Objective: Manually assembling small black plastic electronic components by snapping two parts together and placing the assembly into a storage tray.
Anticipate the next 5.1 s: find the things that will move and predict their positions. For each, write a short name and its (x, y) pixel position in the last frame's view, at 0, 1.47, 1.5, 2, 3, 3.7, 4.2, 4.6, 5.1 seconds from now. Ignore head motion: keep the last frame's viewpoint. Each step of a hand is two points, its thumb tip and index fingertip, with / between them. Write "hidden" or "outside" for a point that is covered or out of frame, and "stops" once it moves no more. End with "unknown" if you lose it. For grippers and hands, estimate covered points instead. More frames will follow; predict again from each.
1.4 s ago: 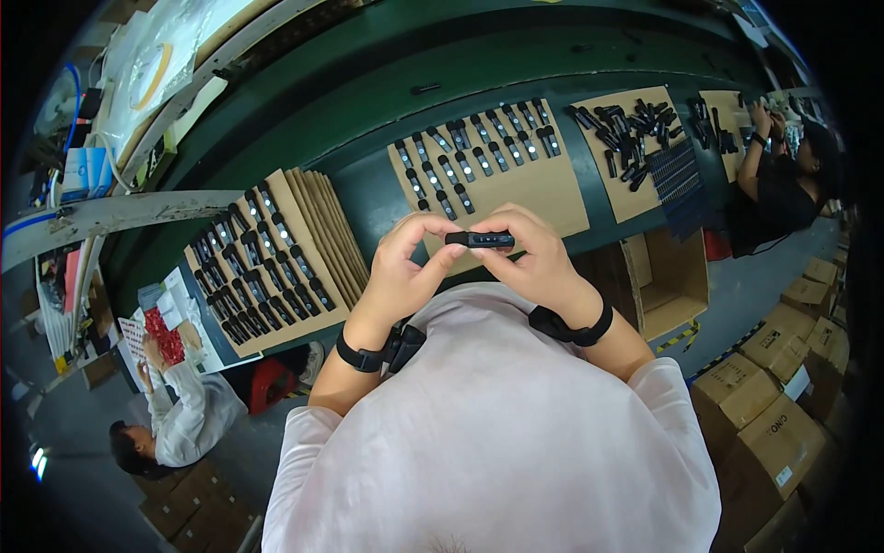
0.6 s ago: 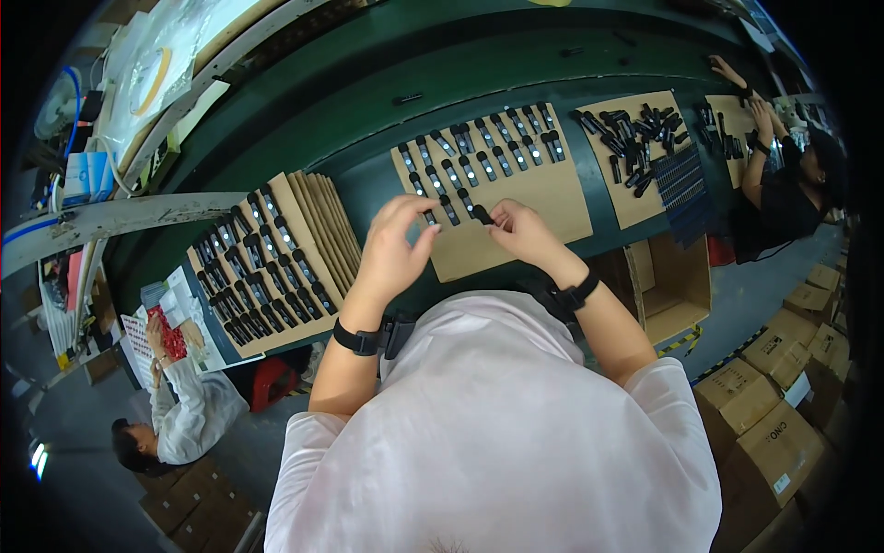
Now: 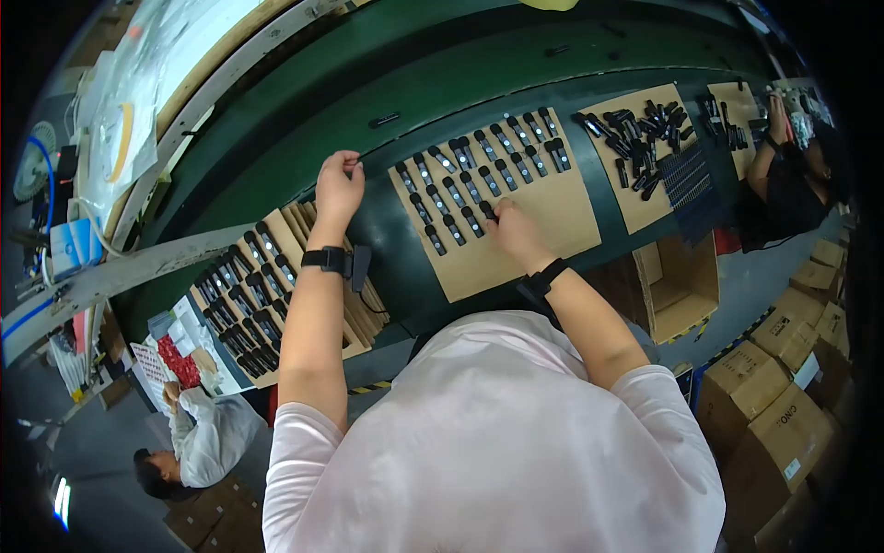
small black wireless microphone: (384, 119) (458, 275) (461, 280) (476, 298) (497, 245) (507, 208) stops
small black wireless microphone: (557, 51) (557, 51) (557, 51) (557, 51) (557, 51) (557, 51) (557, 51) (557, 51) (505, 79)
small black wireless microphone: (615, 57) (615, 57) (615, 57) (615, 57) (615, 57) (615, 57) (615, 57) (615, 57) (598, 86)
left hand: (359, 165)/(355, 157) (434, 287)/(426, 268) (439, 292)/(430, 272) (453, 307)/(446, 285) (438, 265)/(435, 247) (403, 257)/(404, 248) (406, 193)/(405, 187) (398, 127)/(394, 120) (410, 111)/(401, 102)
right hand: (488, 222)/(500, 215) (462, 288)/(456, 260) (463, 292)/(458, 265) (473, 304)/(474, 287) (504, 249)/(508, 233) (507, 216)/(516, 208) (545, 191)/(552, 180) (553, 100)/(549, 87) (507, 83)/(502, 76)

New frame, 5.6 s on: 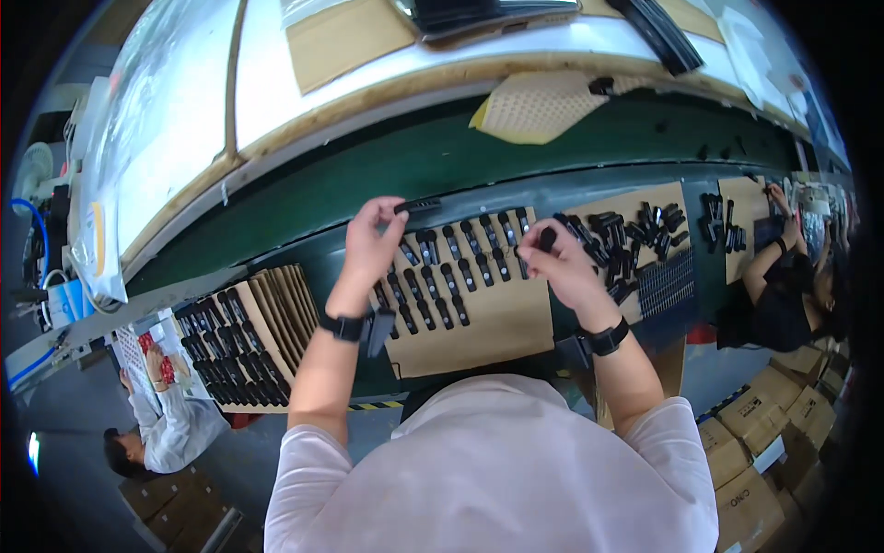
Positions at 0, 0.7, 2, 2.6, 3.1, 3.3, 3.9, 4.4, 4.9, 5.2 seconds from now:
small black wireless microphone: (417, 206) (353, 528) (373, 456) (706, 28) (680, 27) (680, 27) hidden hidden hidden hidden
small black wireless microphone: (544, 243) (418, 534) (459, 512) (763, 126) (737, 220) (563, 378) (392, 472) (391, 474) (475, 343) (481, 302)
left hand: (404, 219)/(399, 206) (378, 473)/(362, 468) (319, 415)/(295, 395) (301, 371)/(293, 355) (329, 357)/(326, 345) (348, 365)/(345, 352) (383, 438)/(372, 430) (380, 439)/(374, 435) (376, 296)/(379, 282) (339, 211)/(336, 196)
right hand: (523, 252)/(524, 235) (406, 478)/(400, 481) (439, 425)/(436, 425) (713, 68)/(717, 66) (685, 178)/(705, 154) (550, 340)/(559, 313) (409, 442)/(402, 434) (404, 449)/(402, 437) (480, 339)/(488, 334) (482, 307)/(493, 303)

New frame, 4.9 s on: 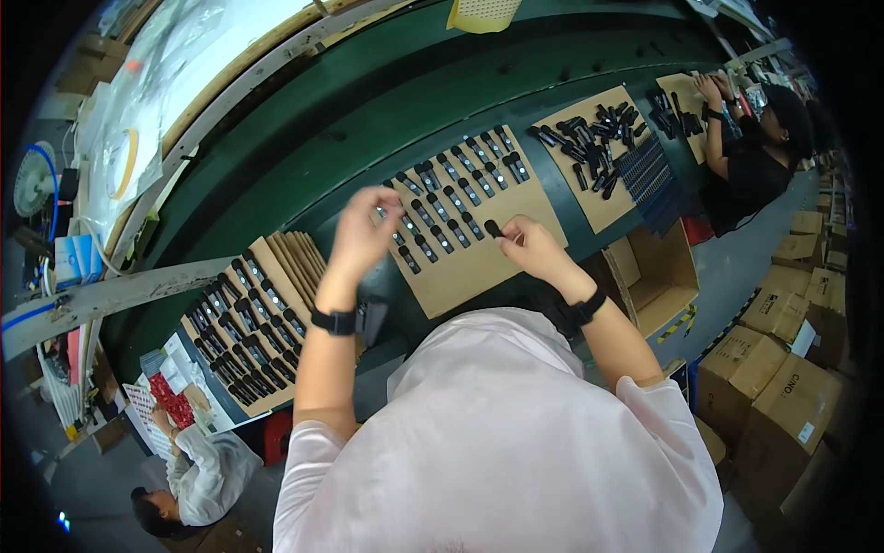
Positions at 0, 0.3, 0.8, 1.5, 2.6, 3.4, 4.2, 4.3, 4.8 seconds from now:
small black wireless microphone: (333, 135) (333, 135) (314, 147) (333, 174) (398, 318) (390, 258) (447, 273) (450, 283) (461, 315)
small black wireless microphone: hidden hidden hidden hidden (462, 283) (507, 209) stops
left hand: (393, 212)/(394, 197) (339, 173)/(334, 161) (314, 168)/(310, 150) (332, 200)/(330, 198) (442, 293)/(433, 273) (403, 271)/(396, 254) (442, 289)/(434, 265) (442, 297)/(434, 272) (450, 315)/(443, 294)
right hand: (498, 241)/(504, 237) (490, 231)/(499, 226) (514, 192)/(517, 183) (486, 92)/(482, 83) (464, 294)/(454, 270) (508, 218)/(516, 214) (470, 283)/(457, 256) (471, 293)/(461, 266) (479, 314)/(473, 287)

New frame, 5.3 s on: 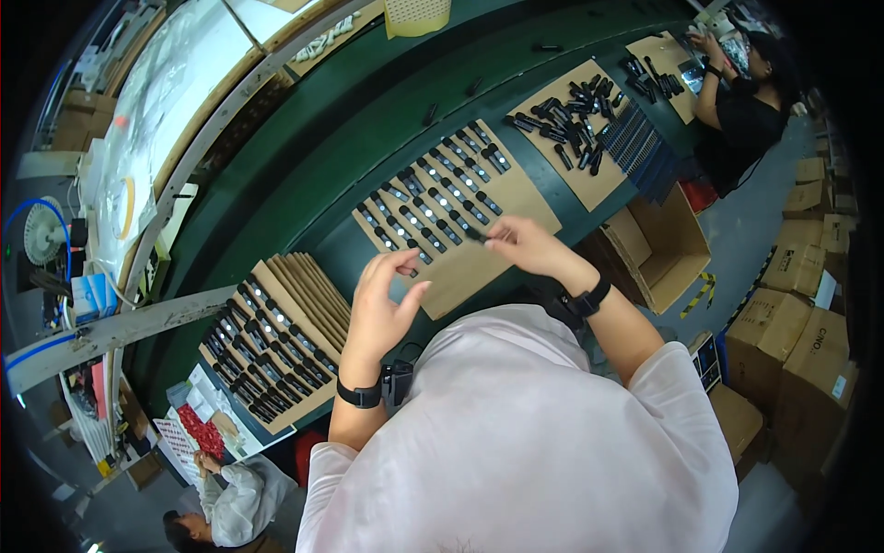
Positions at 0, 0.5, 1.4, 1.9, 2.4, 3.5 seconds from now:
small black wireless microphone: (481, 236) (501, 195) stops
small black wireless microphone: (430, 113) (430, 113) (394, 134) (388, 142) (412, 144) (446, 265)
small black wireless microphone: (474, 86) (474, 86) (447, 87) (478, 100) (516, 122) (516, 122)
left hand: (425, 287)/(418, 260) (375, 252)/(366, 235) (394, 158)/(384, 154) (391, 164)/(381, 160) (409, 188)/(396, 170) (428, 283)/(430, 266)
right hand: (489, 246)/(489, 241) (505, 204)/(512, 199) (457, 113)/(452, 105) (485, 116)/(487, 108) (521, 148)/(516, 122) (458, 276)/(444, 266)

